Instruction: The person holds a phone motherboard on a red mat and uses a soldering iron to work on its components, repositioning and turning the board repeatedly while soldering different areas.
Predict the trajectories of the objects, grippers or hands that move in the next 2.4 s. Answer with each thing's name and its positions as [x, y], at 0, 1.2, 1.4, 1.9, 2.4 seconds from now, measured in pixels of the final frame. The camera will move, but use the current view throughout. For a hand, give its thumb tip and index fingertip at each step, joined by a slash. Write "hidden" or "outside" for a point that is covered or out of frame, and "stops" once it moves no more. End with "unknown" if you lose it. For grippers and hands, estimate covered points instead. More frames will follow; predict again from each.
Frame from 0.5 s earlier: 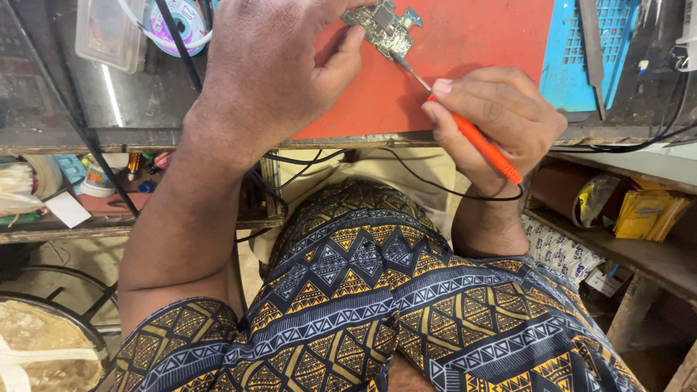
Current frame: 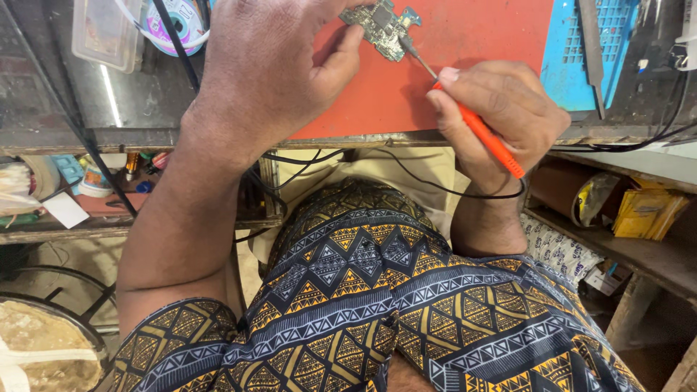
small green phone motherboard: [382, 26] [383, 25] [383, 25] [374, 26] [357, 22]
orange-handled soldering iron: [468, 114] [456, 115] [456, 117] [511, 116] [542, 85]
left hand: [344, 38]/[349, 8] [346, 39]/[359, 3] [346, 38]/[362, 3] [333, 38]/[351, 3] [322, 34]/[337, 1]
right hand: [429, 99]/[443, 80] [422, 96]/[438, 77] [421, 96]/[435, 74] [513, 97]/[501, 81] [581, 74]/[538, 69]

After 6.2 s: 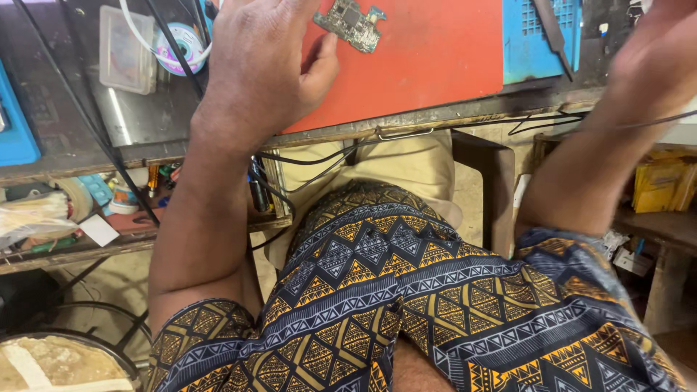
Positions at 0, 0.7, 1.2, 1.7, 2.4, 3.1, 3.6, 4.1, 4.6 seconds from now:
small green phone motherboard: [351, 22] [363, 56] [362, 59] stops
orange-handled soldering iron: hidden [461, 106] [450, 111] [444, 117] [435, 117] [437, 112] [445, 107] [442, 112] [443, 112]
left hand: [326, 42]/[319, 11] [357, 101]/[320, 54] [345, 102]/[338, 27] [356, 107]/[304, 85] stops
right hand: outside [432, 83]/[441, 67] [419, 92]/[431, 78] [415, 97]/[427, 83] [408, 97]/[421, 84] [413, 89]/[423, 76] stops

